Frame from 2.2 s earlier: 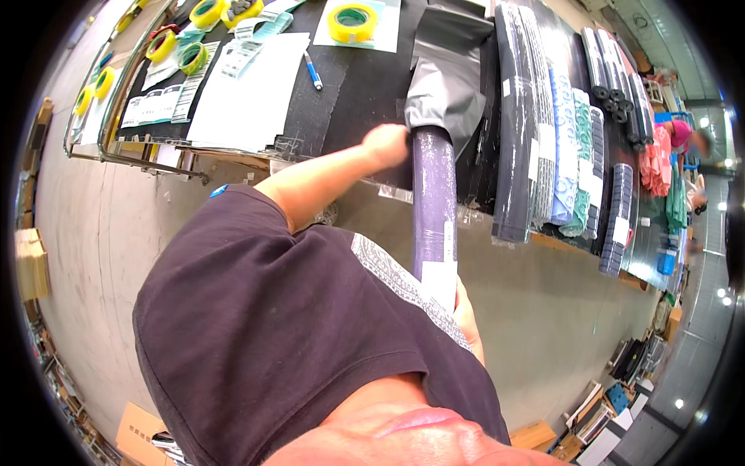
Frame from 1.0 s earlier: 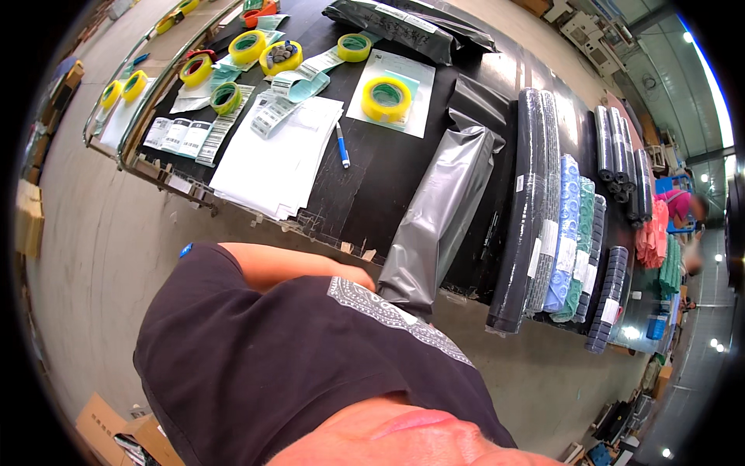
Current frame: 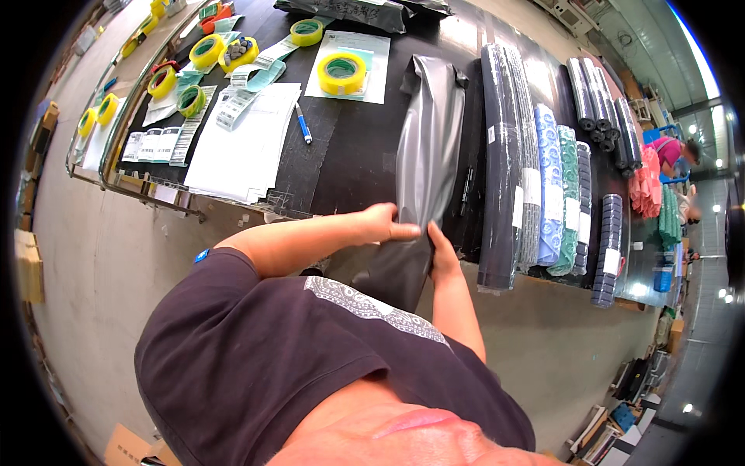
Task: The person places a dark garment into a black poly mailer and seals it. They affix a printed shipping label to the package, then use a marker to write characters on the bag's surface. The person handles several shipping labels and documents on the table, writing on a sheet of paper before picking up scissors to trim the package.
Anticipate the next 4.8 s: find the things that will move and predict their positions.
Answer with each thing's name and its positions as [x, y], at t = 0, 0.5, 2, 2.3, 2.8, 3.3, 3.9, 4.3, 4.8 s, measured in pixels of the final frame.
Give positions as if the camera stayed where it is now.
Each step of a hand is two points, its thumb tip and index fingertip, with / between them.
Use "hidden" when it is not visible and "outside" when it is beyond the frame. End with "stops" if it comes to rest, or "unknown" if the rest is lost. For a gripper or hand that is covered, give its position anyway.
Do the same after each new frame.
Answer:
black poly mailer: [424, 169] [427, 177] [404, 182] [405, 222] [392, 241] [387, 225] [406, 190] [424, 158] [417, 129]
left hand: [416, 235]/[400, 220] [429, 147]/[435, 157] [358, 248]/[351, 254] [361, 266]/[364, 270] [342, 302]/[344, 304] [328, 234]/[348, 210] [379, 185]/[386, 175] [376, 147]/[381, 141] [414, 80]/[409, 79]
right hand: [427, 223]/[412, 222] [404, 267]/[404, 241] [406, 271]/[407, 278] [428, 275]/[404, 270] [408, 298]/[411, 292] [430, 259]/[439, 238] [431, 209]/[426, 198] [427, 181]/[422, 170] [455, 112]/[458, 106]

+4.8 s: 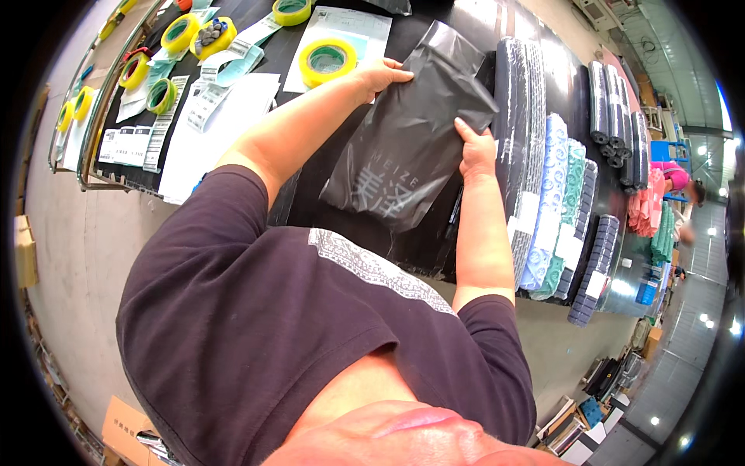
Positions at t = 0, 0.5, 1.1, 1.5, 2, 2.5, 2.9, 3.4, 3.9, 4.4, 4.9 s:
black poly mailer: [410, 134] [406, 131] [412, 119] [410, 123] [412, 127] [403, 126] [404, 132] [453, 99] [293, 169] [356, 186] [360, 179]
left hand: [413, 77]/[408, 73] [409, 67]/[412, 64] [415, 64]/[414, 43] [419, 65]/[419, 58] [405, 62]/[400, 66] [419, 68]/[422, 50] [423, 98]/[405, 76] [463, 112]/[428, 79] [313, 145]/[349, 122] [354, 266]/[361, 258] [309, 96]/[317, 71]
right hand: [456, 120]/[461, 111] [471, 97]/[469, 91] [422, 69]/[419, 58] [433, 54]/[434, 56] [570, 78]/[566, 76] [448, 94]/[448, 96] [445, 104]/[434, 110] [472, 103]/[472, 102] [364, 203]/[363, 124] [397, 195]/[373, 138] [446, 70]/[463, 53]

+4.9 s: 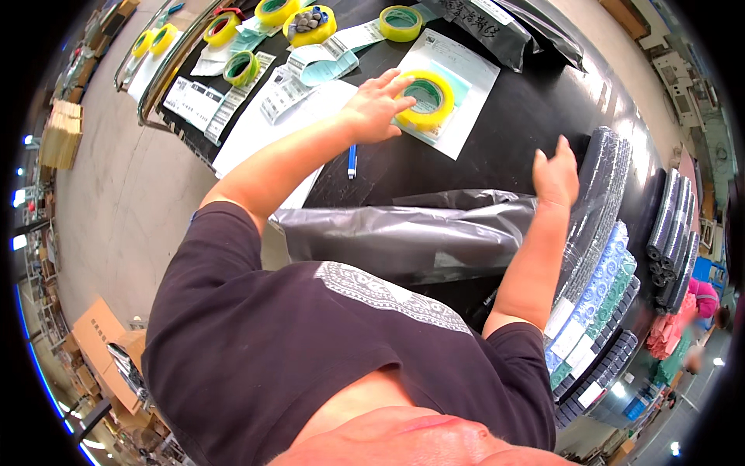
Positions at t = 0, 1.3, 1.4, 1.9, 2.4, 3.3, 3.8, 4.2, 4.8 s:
blue-backed shipping label strip: [456, 99] [425, 121] [424, 122] [421, 142] [420, 149] [424, 154] [423, 153] [423, 152] [434, 136]
shipping label with QR code: hidden hidden hidden [436, 100] [437, 101] [433, 114] [431, 113] [432, 107] [396, 87]
left hand: [395, 127]/[411, 103] [387, 107]/[396, 116] [391, 110]/[400, 118] [400, 142]/[392, 126] [400, 146]/[392, 128] [417, 135]/[426, 85] [415, 118]/[423, 80] [417, 107]/[424, 81] [399, 85]/[394, 78]
right hand: [540, 150]/[563, 137] [441, 172]/[440, 167] [439, 176]/[439, 173] [447, 197]/[434, 186] [447, 192]/[435, 178] [439, 134]/[449, 103] [444, 127]/[451, 111] [441, 114]/[442, 105] [478, 97]/[458, 111]

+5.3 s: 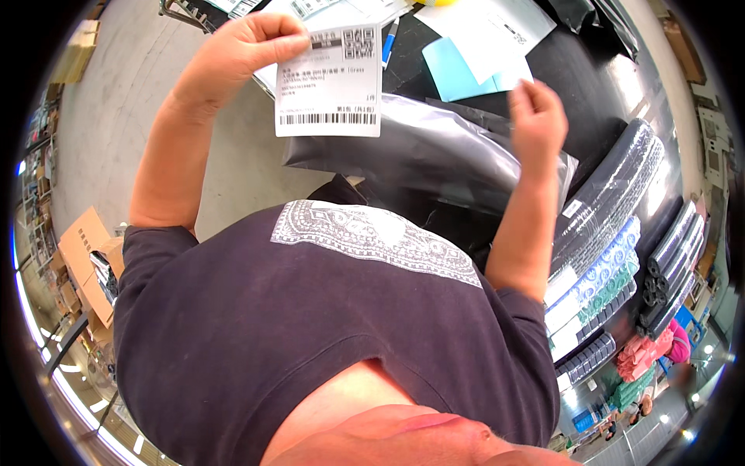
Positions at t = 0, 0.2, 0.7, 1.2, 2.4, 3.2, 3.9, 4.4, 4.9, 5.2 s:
blue-backed shipping label strip: [477, 58] [477, 58] [477, 58] [477, 58] [477, 58] [485, 56] [487, 53] [492, 49] [516, 42] [530, 32]
shipping label with QR code: [328, 80] [358, 117] [378, 129] [383, 122] [377, 125] stops
left hand: [301, 45]/[304, 48] [342, 85]/[341, 89] [372, 96]/[370, 97] [371, 114]/[368, 81] [458, 31]/[445, 19] [429, 56]/[428, 42] [412, 75]/[432, 41] [403, 76]/[430, 35] [485, 3]/outside outside
right hand: [508, 91]/[517, 81] [420, 150]/[429, 124] [414, 147]/[416, 126] [403, 145]/[404, 119] [528, 60]/[535, 61] [506, 52]/[523, 47] [509, 58]/[523, 50] [524, 45]/[530, 40] [548, 47]/[548, 42] [536, 76]/[531, 66]

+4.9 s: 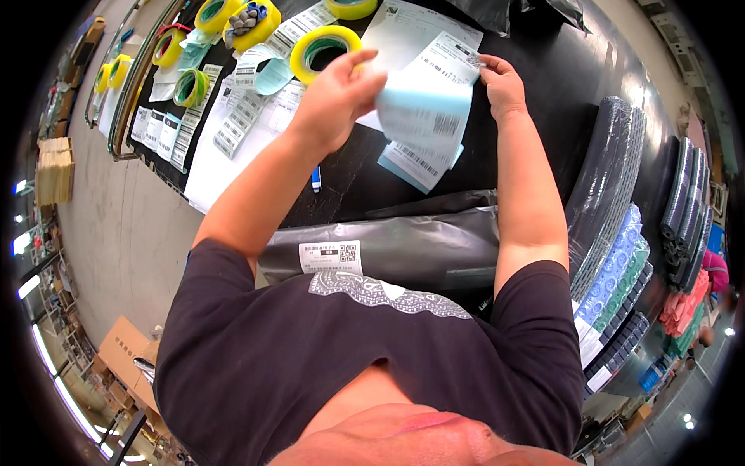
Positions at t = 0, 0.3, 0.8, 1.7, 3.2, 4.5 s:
blue-backed shipping label strip: [428, 113] [439, 98] [448, 106] [460, 111] [457, 78] [454, 83]
barcode label with black stripe: [417, 163] [416, 150] [421, 149] [437, 142] [464, 111] [454, 121]
left hand: [379, 77]/[373, 56] [417, 14]/[422, 21] [407, 108]/[400, 88] [411, 136]/[410, 106] [449, 99]/[455, 89] [442, 116]/[440, 118]
right hand: [478, 63]/[476, 56] [472, 121]/[465, 105] [476, 103]/[464, 101] [493, 95]/[483, 90] [474, 109]/[477, 100] [478, 88]/[457, 95]

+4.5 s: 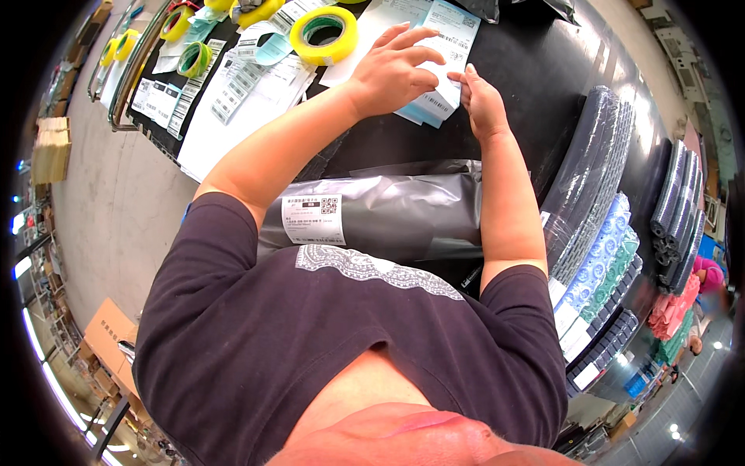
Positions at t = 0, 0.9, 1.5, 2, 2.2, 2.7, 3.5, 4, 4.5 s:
black poly mailer: [387, 213] [387, 213] [387, 213] [387, 213] [387, 213] [377, 207] [384, 205] [405, 194] [408, 207]
blue-backed shipping label strip: [445, 61] [433, 80] stops
barcode label with black stripe: [440, 91] [378, 225] [379, 219] [378, 216] [379, 216] [371, 212] [370, 216] [377, 205] [377, 205]
black marker: [471, 277] [471, 277] hidden hidden hidden hidden hidden hidden [446, 266]
left hand: [429, 85]/[426, 86] [383, 189]/[385, 177] [385, 185]/[390, 173] [386, 183]/[389, 170] [383, 189]/[389, 172] [378, 221]/[379, 198] [366, 229]/[365, 188] [299, 206]/[284, 158] [304, 198]/[286, 145]
right hand: [468, 67]/[448, 74] [406, 233]/[414, 198] [404, 231]/[422, 197] [400, 229]/[423, 195] [400, 229]/[432, 195] [395, 219]/[390, 201] [391, 229]/[394, 189] [441, 247]/[463, 241] [443, 268]/[447, 268]

